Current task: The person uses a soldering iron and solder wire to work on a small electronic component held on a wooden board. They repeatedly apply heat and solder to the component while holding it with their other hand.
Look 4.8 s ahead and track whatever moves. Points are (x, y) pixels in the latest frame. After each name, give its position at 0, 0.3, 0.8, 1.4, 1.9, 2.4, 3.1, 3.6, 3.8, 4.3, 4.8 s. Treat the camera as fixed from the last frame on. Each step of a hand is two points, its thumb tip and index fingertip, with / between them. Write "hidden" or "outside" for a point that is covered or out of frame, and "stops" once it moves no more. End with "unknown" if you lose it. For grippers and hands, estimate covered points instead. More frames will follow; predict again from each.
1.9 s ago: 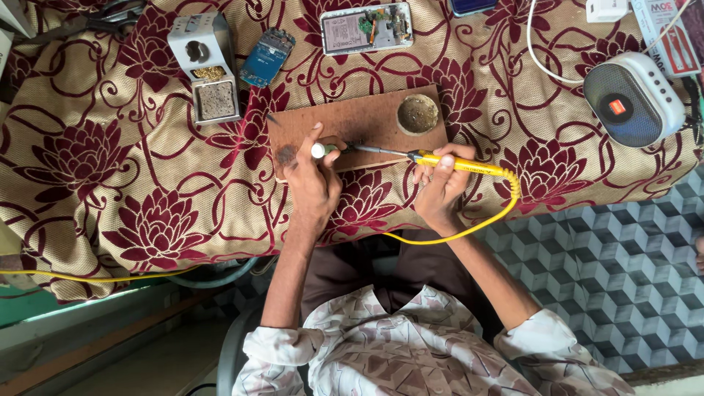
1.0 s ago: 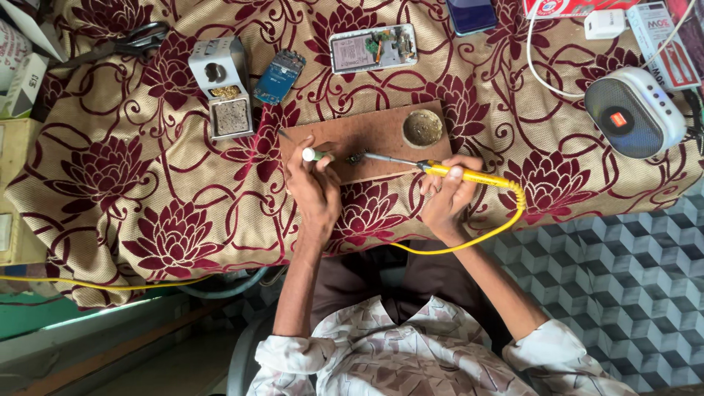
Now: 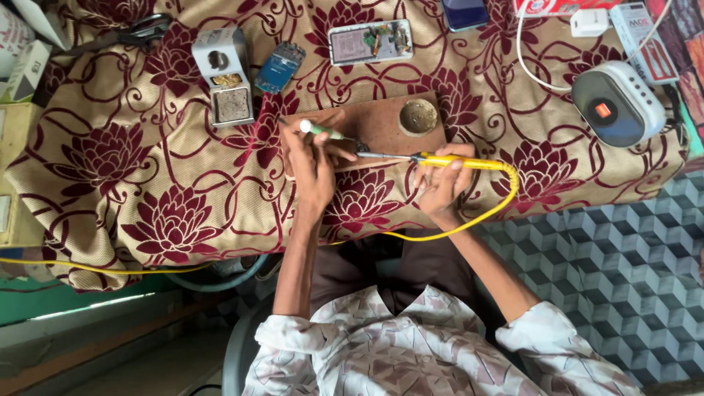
green screwdriver with white cap: (322, 131) (318, 136) (322, 138) (317, 144) (305, 146) (311, 142) (323, 144) (324, 147) (325, 147) (319, 145) (318, 146)
small dark circuit component: (362, 147) (356, 146) (358, 144) (350, 145) (346, 149) (349, 150) (354, 148) (351, 149) stops
left hand: (316, 138)/(312, 125) (313, 143)/(310, 136) (316, 139)/(315, 136) (315, 144)/(316, 136) (301, 145)/(303, 137) (308, 141)/(309, 136) (320, 152)/(317, 139) (322, 150)/(317, 144) stops
right hand: (460, 162)/(440, 155) (458, 155)/(442, 154) (461, 155)/(446, 151) (457, 155)/(453, 142) (454, 155)/(448, 145) (456, 163)/(444, 154) stops

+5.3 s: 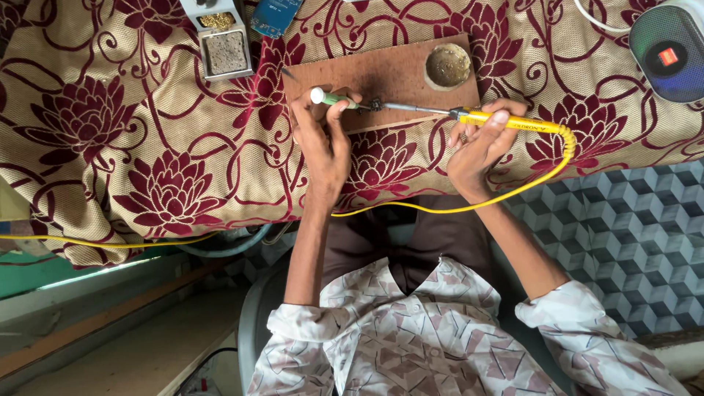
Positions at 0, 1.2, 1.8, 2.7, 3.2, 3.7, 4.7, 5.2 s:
green screwdriver with white cap: (333, 99) (337, 97) (339, 96) (312, 99) (330, 103) (340, 102) (342, 102) (337, 101)
left hand: (335, 101)/(326, 95) (337, 99)/(330, 93) (335, 102)/(329, 87) (307, 100)/(300, 87) (326, 106)/(325, 96) (336, 110)/(331, 91) stops

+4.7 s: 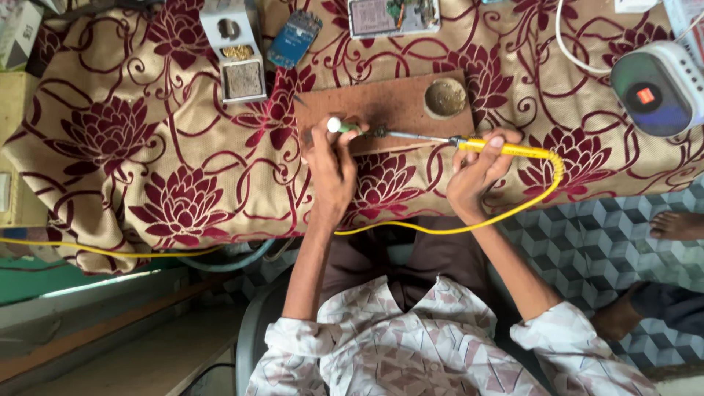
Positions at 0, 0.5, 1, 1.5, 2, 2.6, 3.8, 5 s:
green screwdriver with white cap: (347, 128) (341, 127) (341, 126) (343, 127) (343, 124) (325, 127) (358, 133) (329, 134)
left hand: (340, 135)/(339, 115) (337, 135)/(335, 116) (335, 136)/(335, 117) (337, 136)/(337, 118) (338, 134)/(339, 117) (325, 129)/(322, 117) (353, 142)/(354, 131) (326, 142)/(324, 129)
right hand: (502, 136)/(490, 139) (506, 138)/(493, 140) (506, 136)/(493, 138) (504, 135)/(491, 138) (489, 135)/(481, 142) (508, 145)/(494, 142) (514, 146)/(499, 138) (522, 141)/(502, 135)

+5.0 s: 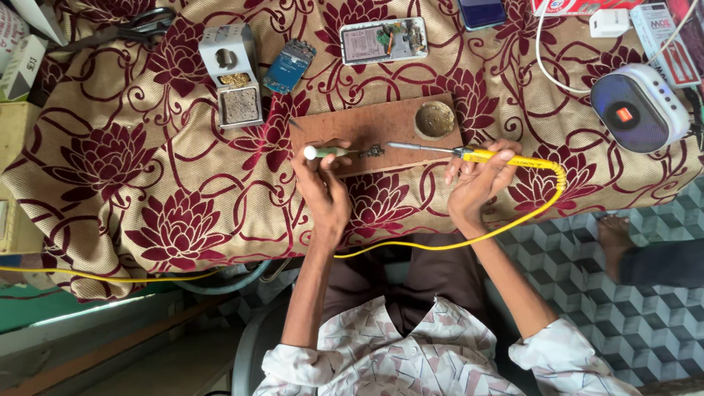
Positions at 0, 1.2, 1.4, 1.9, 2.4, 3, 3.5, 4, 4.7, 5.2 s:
yellow soldering iron: (474, 154) (471, 155) (469, 156) (469, 157) (461, 161) (462, 159) (462, 160) (451, 159) (400, 110) (422, 114)
green screwdriver with white cap: (327, 152) (336, 149) (340, 149) (345, 150) (343, 151) (339, 148) (341, 149) (342, 148) (335, 144) (336, 141)
left hand: (324, 159)/(322, 147) (334, 154)/(329, 142) (338, 151)/(334, 142) (337, 160)/(341, 149) (337, 164)/(336, 142) (335, 160)/(335, 142) (337, 161)/(339, 146) (338, 157)/(337, 139) (333, 159)/(332, 141) (332, 154)/(334, 141)
right hand: (512, 154)/(493, 150) (506, 150)/(489, 151) (503, 150)/(484, 152) (502, 150)/(487, 152) (488, 153)/(477, 156) (490, 153)/(480, 154) (486, 150)/(478, 156) (464, 149)/(461, 152) (384, 108)/(392, 109) (422, 101)/(426, 112)

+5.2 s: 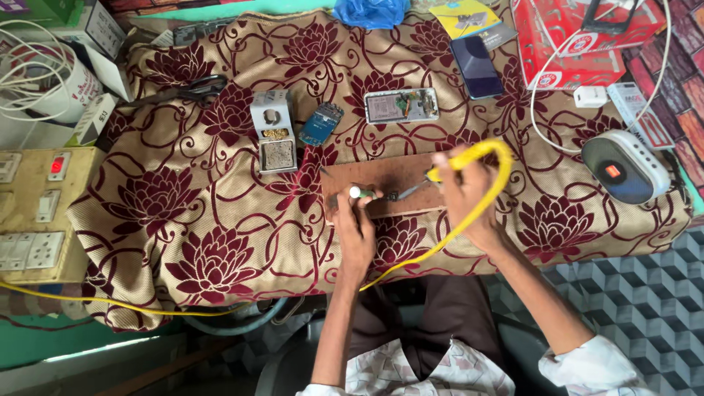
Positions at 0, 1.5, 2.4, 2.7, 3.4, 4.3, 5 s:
yellow soldering iron: (440, 173) (482, 204) (478, 209) (478, 209) (458, 202) (449, 172) (446, 174)
right hand: (440, 162)/(443, 171) (505, 199)/(487, 202) (502, 203)/(485, 206) (499, 201)/(489, 207) (462, 191)/(464, 207) (443, 164)/(457, 168) (442, 161)/(463, 166)

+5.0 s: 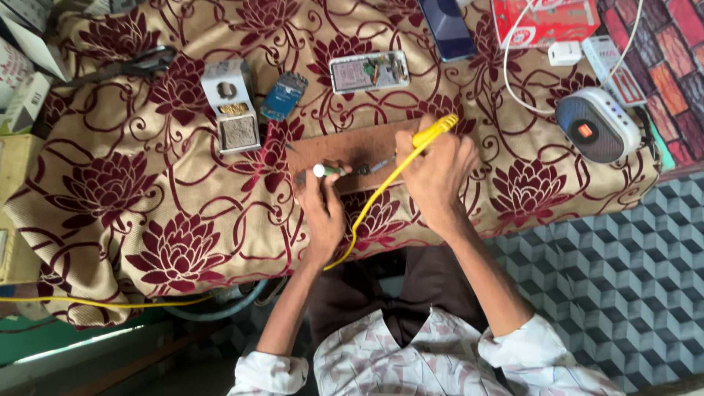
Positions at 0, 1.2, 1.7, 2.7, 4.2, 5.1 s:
yellow soldering iron: (409, 145) (406, 151) (406, 146) (479, 171) (446, 181) (444, 179)
right hand: (404, 130)/(427, 135) (395, 134)/(411, 150) (397, 132)/(413, 154) (494, 173)/(487, 166) (458, 175)/(451, 175) (450, 173)/(447, 174)

